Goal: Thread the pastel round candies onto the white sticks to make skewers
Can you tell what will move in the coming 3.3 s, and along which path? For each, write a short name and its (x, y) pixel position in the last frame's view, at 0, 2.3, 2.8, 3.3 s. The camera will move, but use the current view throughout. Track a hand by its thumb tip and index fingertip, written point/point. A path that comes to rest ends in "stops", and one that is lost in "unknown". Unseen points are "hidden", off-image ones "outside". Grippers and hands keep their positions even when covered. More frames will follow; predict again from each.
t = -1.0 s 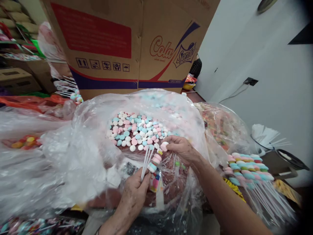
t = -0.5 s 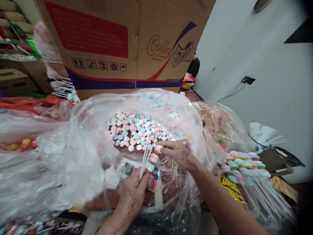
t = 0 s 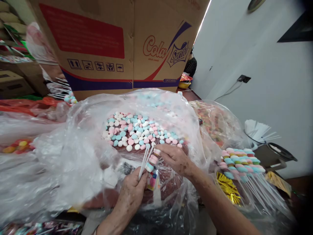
bunch of white sticks: (144, 163) hidden hidden (239, 140)
clear bag of gummy rings: (216, 125) (216, 125) (216, 125) (228, 121)
right hand: (160, 152)/(151, 149) (236, 134)/(228, 135) (220, 132)/(221, 130) (234, 136)/(231, 138)

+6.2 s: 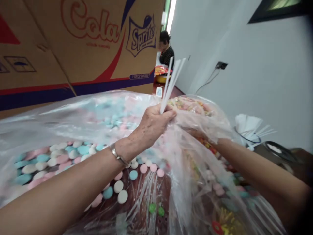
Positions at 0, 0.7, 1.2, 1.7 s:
bunch of white sticks: (169, 88) (162, 92) (156, 87) (159, 83)
clear bag of gummy rings: (197, 124) (201, 122) (203, 123) (203, 126)
handful of gummy rings: hidden hidden (212, 134) (184, 219)
left hand: (175, 112)/(173, 119) (175, 114)/(170, 120) (171, 109)/(166, 111) (168, 110)/(165, 109)

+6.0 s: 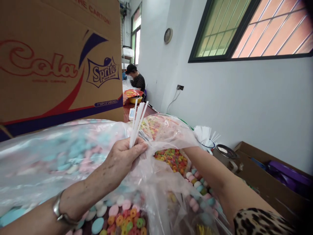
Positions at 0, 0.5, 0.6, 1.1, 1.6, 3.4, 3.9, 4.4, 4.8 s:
bunch of white sticks: (137, 124) (139, 122) (140, 122) (125, 124) (136, 110) (119, 123) (123, 123) (121, 123) (119, 119)
clear bag of gummy rings: (165, 140) (170, 140) (168, 139) (168, 144) (171, 152) (165, 137) (165, 138) (168, 140) (169, 141)
handful of gummy rings: hidden hidden hidden (179, 165) (126, 210) hidden hidden hidden hidden
left hand: (148, 144)/(143, 155) (151, 144)/(143, 152) (151, 144)/(144, 151) (134, 143)/(129, 149) (142, 133)/(138, 135) (131, 143)/(126, 150) (137, 145)/(129, 152) (136, 144)/(129, 150) (133, 143)/(124, 146)

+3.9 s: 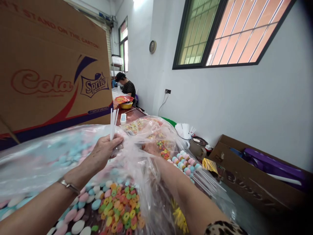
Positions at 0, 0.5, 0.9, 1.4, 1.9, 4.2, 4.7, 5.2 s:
bunch of white sticks: (113, 124) (112, 124) (110, 121) (108, 124) (124, 149) (165, 179) stops
clear bag of gummy rings: (151, 135) (150, 135) (151, 134) (152, 141) (154, 143) (154, 137) stops
handful of gummy rings: hidden hidden (152, 166) (111, 209) hidden hidden hidden hidden
stack of printed clear wrappers: hidden hidden hidden hidden hidden hidden (147, 129) (153, 149)
left hand: (124, 139)/(119, 145) (124, 137)/(118, 143) (121, 137)/(115, 141) (120, 140)/(114, 144) (126, 165)/(121, 171) (156, 184)/(159, 187) unknown

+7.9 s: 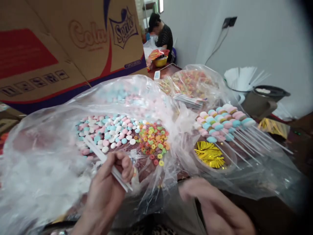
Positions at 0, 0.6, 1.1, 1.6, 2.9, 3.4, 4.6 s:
bunch of white sticks: (107, 163) (115, 158) (85, 162) (73, 160) (79, 163) (93, 161) (96, 158)
single white stick: hidden hidden (101, 154) (87, 157) (91, 155) (108, 152) (105, 155)
left hand: (119, 151)/(121, 159) (114, 167)/(127, 186) (94, 162)/(100, 165) (83, 160)/(93, 166) (86, 161)/(92, 173) (97, 164)/(104, 168) (99, 166)/(107, 165)
right hand: (210, 220)/(189, 198) (110, 167)/(112, 174) (113, 147)/(113, 149) (119, 145)/(119, 148) (114, 147)/(112, 148) (112, 140)/(114, 139) (109, 142)/(109, 138)

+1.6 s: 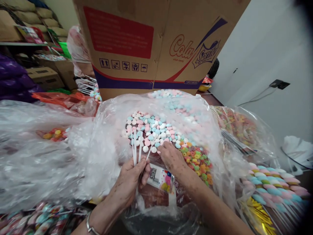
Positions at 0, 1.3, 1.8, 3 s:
bunch of white sticks: (136, 150) (134, 154) (141, 157) (145, 156)
single white stick: (149, 154) (148, 153) (155, 155) (156, 158)
left hand: (150, 157)/(149, 165) (146, 158)/(143, 171) (146, 163)/(148, 169) (150, 166)/(153, 169)
right hand: (161, 152)/(158, 153) (156, 150)/(152, 150) (161, 145)/(162, 144) (166, 148)/(162, 142)

